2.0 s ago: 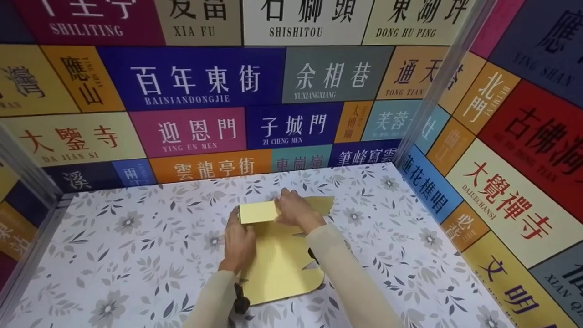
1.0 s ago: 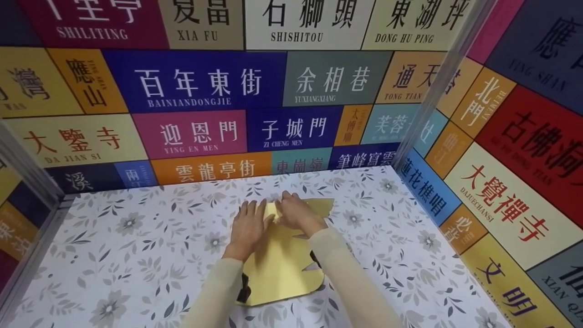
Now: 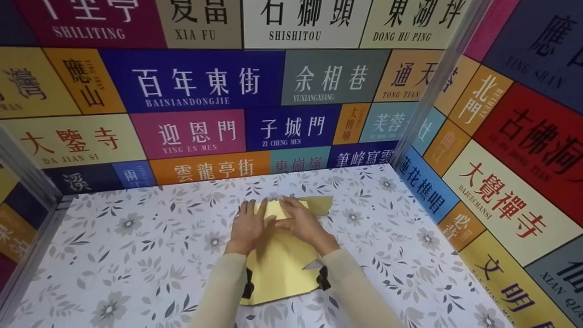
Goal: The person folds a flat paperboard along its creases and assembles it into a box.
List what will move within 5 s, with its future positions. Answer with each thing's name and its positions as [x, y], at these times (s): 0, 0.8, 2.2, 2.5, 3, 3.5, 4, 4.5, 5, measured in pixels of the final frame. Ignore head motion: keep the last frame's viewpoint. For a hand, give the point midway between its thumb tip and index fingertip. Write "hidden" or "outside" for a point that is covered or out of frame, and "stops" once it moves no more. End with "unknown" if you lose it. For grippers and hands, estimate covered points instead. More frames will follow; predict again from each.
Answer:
right hand: [284, 206] [302, 211] [306, 223] [308, 229] [308, 222] [298, 221] [298, 222] [300, 223] [314, 211]

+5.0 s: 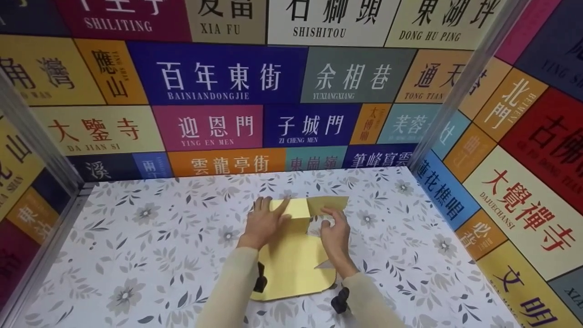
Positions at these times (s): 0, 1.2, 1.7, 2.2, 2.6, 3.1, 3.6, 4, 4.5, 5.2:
right hand: [329, 210] [339, 200] [337, 207] [329, 212] [326, 217] [319, 222] [317, 218] [314, 219] [309, 218] [312, 211]

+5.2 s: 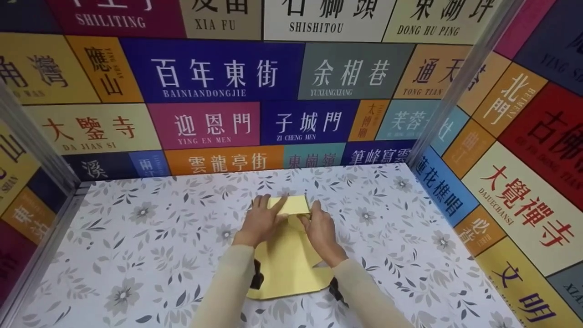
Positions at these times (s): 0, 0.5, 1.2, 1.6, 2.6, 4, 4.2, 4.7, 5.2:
left hand: [294, 200] [293, 201] [293, 201] [293, 201] [294, 201] [295, 201] [301, 201] [315, 207] [309, 207]
right hand: [310, 209] [310, 209] [313, 210] [314, 210] [309, 213] [308, 224] [307, 224] [306, 223] [309, 227]

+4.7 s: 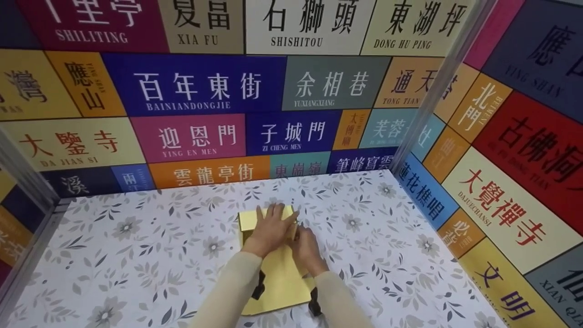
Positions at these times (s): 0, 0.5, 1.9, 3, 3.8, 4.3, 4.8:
yellow paperboard box: [276, 259] [272, 265] [298, 258] [291, 238] [280, 242] [273, 243] [267, 249]
left hand: [302, 216] [296, 216] [284, 209] [255, 223] [250, 246] [258, 266] [255, 276]
right hand: [293, 232] [296, 236] [283, 275] [288, 278] [297, 265] [306, 257] [302, 262]

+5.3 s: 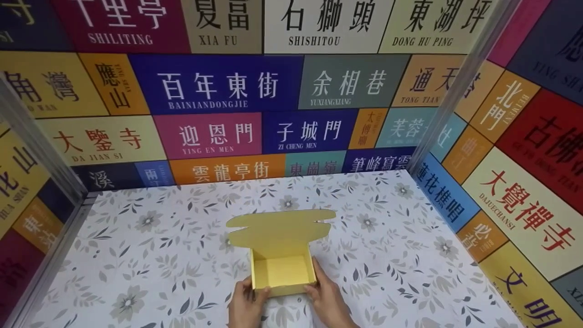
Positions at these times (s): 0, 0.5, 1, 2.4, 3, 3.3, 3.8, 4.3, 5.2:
yellow paperboard box: [281, 255] [281, 257] [280, 256] [282, 265] [279, 263] [280, 263] [279, 263] [280, 266] [281, 274]
left hand: [268, 277] [266, 278] [244, 250] [238, 246] [244, 255] [248, 258] [255, 263] [254, 267] [256, 277]
right hand: [313, 267] [313, 267] [328, 242] [329, 244] [327, 255] [324, 258] [317, 259] [319, 262] [318, 273]

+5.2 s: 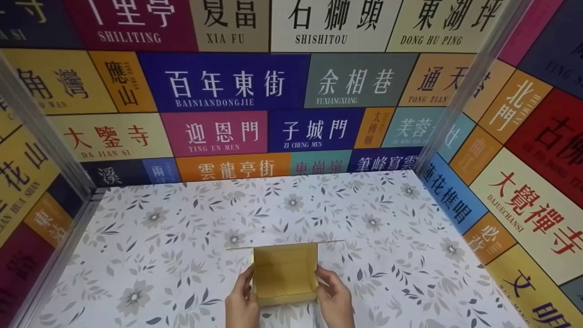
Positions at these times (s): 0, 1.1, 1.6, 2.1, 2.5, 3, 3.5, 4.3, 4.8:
yellow paperboard box: [285, 272] [283, 276] [282, 276] [283, 282] stops
left hand: [260, 275] [251, 259] [263, 257] [263, 267] [262, 270] [261, 269] [260, 273] [265, 271] [258, 260]
right hand: [322, 272] [322, 258] [315, 256] [312, 259] stops

